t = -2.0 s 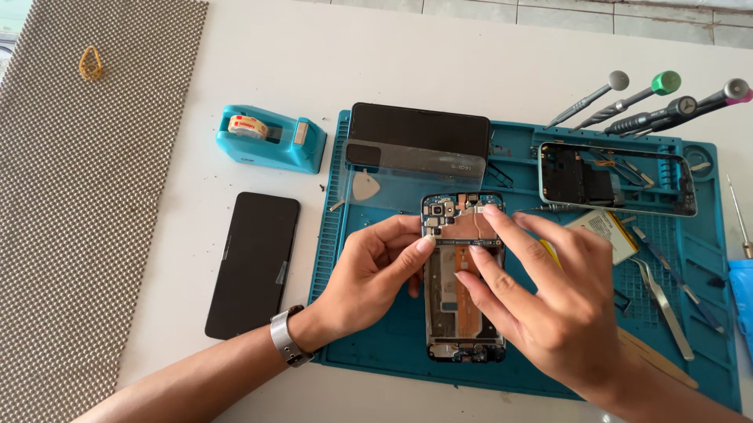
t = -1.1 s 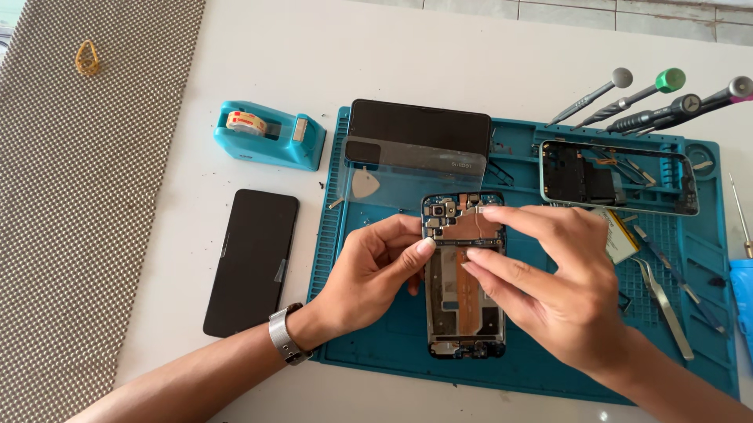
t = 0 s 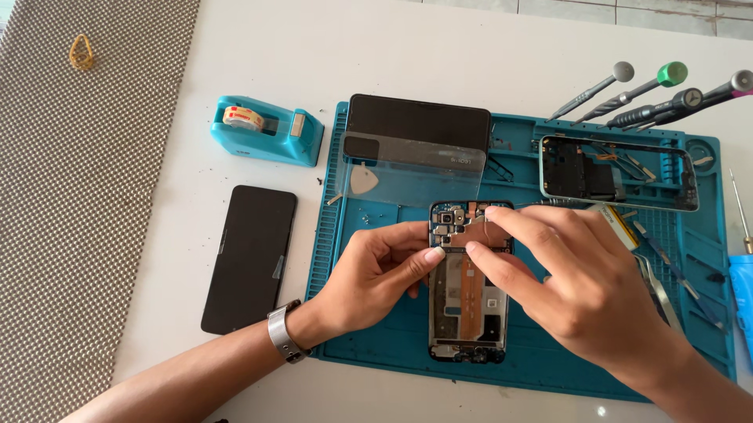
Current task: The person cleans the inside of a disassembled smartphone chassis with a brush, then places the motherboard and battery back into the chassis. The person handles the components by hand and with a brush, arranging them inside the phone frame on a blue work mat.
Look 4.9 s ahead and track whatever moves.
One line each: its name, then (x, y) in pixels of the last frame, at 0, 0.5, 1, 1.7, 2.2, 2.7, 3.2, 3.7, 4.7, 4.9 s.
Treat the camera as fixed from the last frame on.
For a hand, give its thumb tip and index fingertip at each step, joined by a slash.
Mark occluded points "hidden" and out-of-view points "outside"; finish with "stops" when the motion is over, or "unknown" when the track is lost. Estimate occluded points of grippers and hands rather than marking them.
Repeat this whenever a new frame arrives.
open smartphone chassis: (468, 281) (468, 283) (464, 286) (464, 274) (460, 304) (459, 311) (463, 297) (515, 313) (496, 321) (495, 322)
left hand: (435, 257)/(452, 234) (436, 257)/(452, 232) (434, 255)/(450, 237) (436, 270)/(430, 248) (438, 264)/(434, 261) (447, 274)/(435, 269) (446, 277)/(437, 226) (411, 244)/(414, 217) (465, 361)/(444, 268) (466, 363)/(444, 271)
right hand: (505, 269)/(478, 247) (494, 270)/(467, 246) (487, 271)/(477, 238) (484, 275)/(460, 250) (476, 290)/(468, 265) (468, 286)/(461, 253) (474, 268)/(475, 231) (486, 287)/(467, 266) (487, 281)/(465, 267) (496, 282)/(475, 268)

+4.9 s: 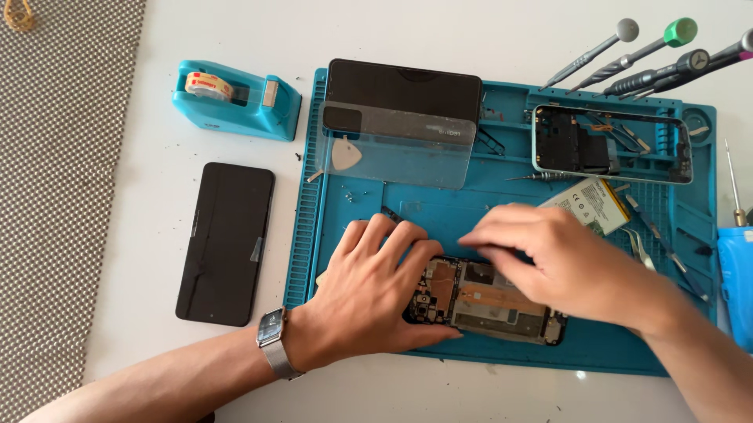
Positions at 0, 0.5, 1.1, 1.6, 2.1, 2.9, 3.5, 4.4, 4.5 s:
left hand: (455, 341)/(432, 249) (453, 341)/(425, 262) (451, 349)/(426, 244) (454, 335)/(430, 247) (456, 336)/(430, 254) (454, 334)/(429, 255) (453, 335)/(428, 251) (453, 335)/(427, 244) (453, 335)/(427, 244)
right hand: (486, 258)/(464, 244) (552, 270)/(566, 265) (503, 272)/(494, 244) (470, 279)/(468, 258) (473, 274)/(467, 255) (475, 282)/(461, 260) (466, 284)/(457, 265) (454, 277)/(441, 259) (457, 278)/(441, 260)

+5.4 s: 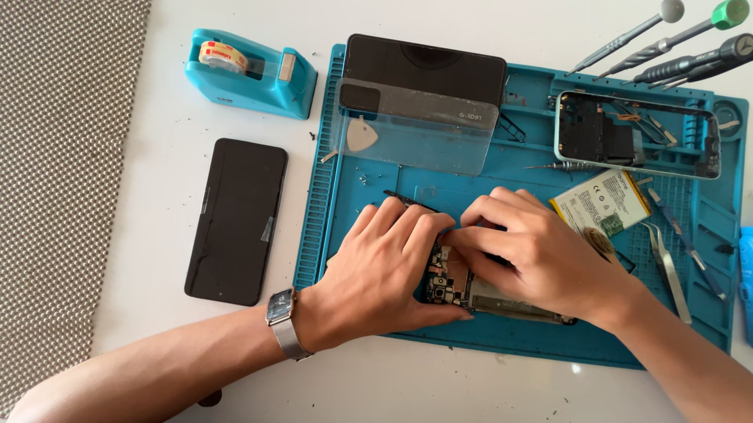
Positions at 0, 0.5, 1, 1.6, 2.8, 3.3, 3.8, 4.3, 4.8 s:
right hand: (463, 258)/(454, 244) (472, 265)/(455, 247) (472, 254)/(461, 237) (474, 273)/(455, 240) (480, 262)/(470, 244) (471, 262)/(454, 238) (466, 265)/(450, 240) (468, 264)/(456, 237) (464, 267)/(453, 242)

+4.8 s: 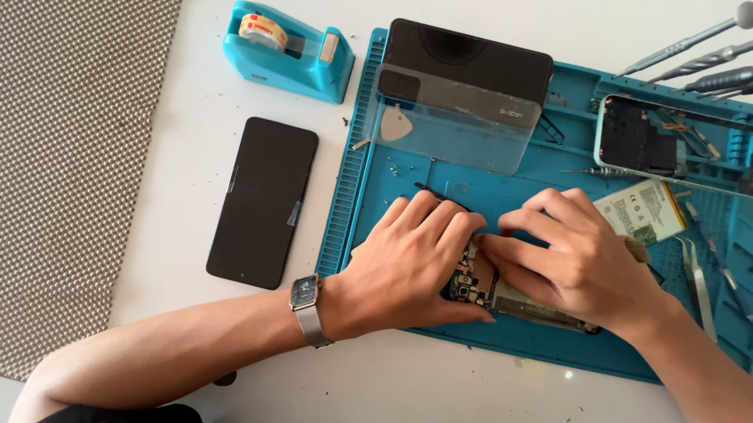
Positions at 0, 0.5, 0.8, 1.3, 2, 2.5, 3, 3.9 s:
open smartphone chassis: (521, 289) (516, 287) (515, 289) (518, 288) (520, 291) (523, 291) (527, 288) (538, 281)
left hand: (487, 324)/(477, 225) (482, 322)/(476, 220) (483, 321)/(475, 221) (485, 320)/(476, 222) (485, 322)/(477, 223) (487, 326)/(480, 223) (487, 322)/(479, 224) (489, 318)/(497, 241)
right hand: (493, 268)/(484, 242) (499, 271)/(486, 240) (500, 270)/(485, 240) (493, 267)/(488, 242) (496, 271)/(485, 242) (497, 268)/(485, 242) (501, 262)/(496, 237) (522, 282)/(524, 250)

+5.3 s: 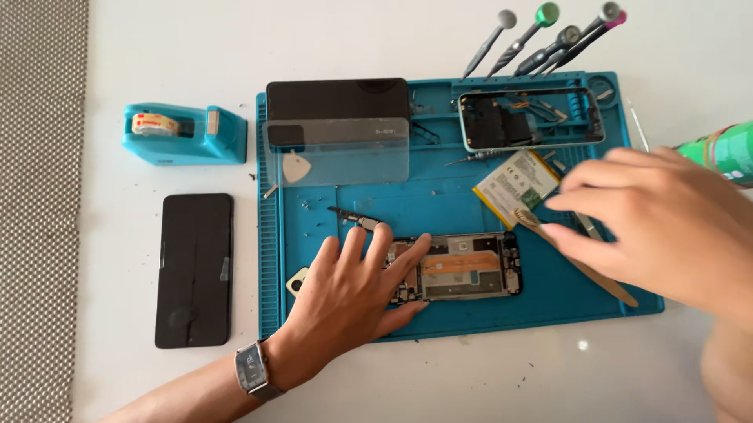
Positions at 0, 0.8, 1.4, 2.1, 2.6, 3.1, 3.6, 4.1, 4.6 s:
white and yellow phone battery: (516, 188) (516, 188) (516, 188) (516, 188) (516, 188) (516, 188) (516, 188) (529, 191) (531, 196)
left hand: (422, 305)/(419, 235) (426, 312)/(423, 233) (424, 313)/(408, 272) (423, 313)/(408, 272) (423, 315)/(408, 278) (423, 313)/(409, 270) (420, 311)/(412, 268) (424, 319)/(404, 248) (421, 319)/(403, 240)
right hand: (546, 242)/(550, 211) (473, 300)/(455, 252) (452, 314)/(436, 269) (446, 306)/(430, 269) (445, 311)/(426, 272) (454, 310)/(434, 269) (515, 243)/(527, 207) (507, 228)/(574, 166) (561, 190)/(570, 169)

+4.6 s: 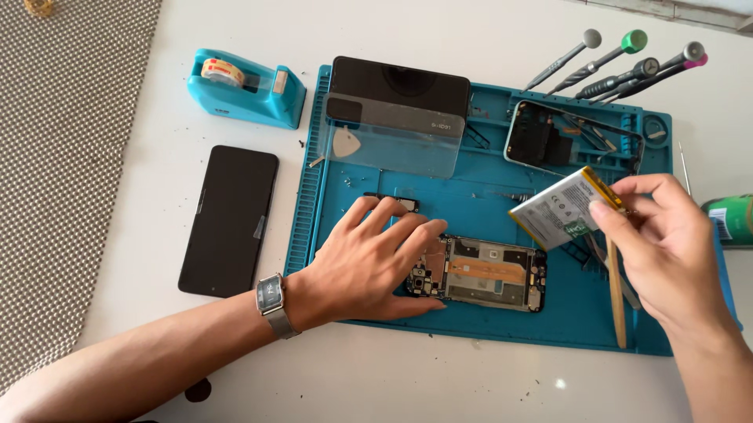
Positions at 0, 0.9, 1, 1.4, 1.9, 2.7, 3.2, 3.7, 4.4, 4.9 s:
white and yellow phone battery: (565, 209) (533, 251) (520, 254) (568, 227) (541, 250) (490, 281) (499, 277) stops
left hand: (438, 307)/(437, 226) (441, 307)/(439, 233) (439, 305)/(442, 240) (439, 304)/(441, 263) (442, 310)/(446, 230) (444, 307)/(444, 260) (441, 306)/(452, 259) (440, 307)/(451, 268) (438, 308)/(454, 284) (437, 309)/(454, 283)
right hand: (598, 208)/(610, 190) (555, 229)/(575, 207) (525, 239)/(540, 220) (571, 198)/(588, 171) (531, 245)/(536, 207) (493, 300)/(487, 268) (483, 286)/(473, 245) (483, 289)/(481, 234) (473, 283)/(464, 248) (482, 266)/(456, 246)

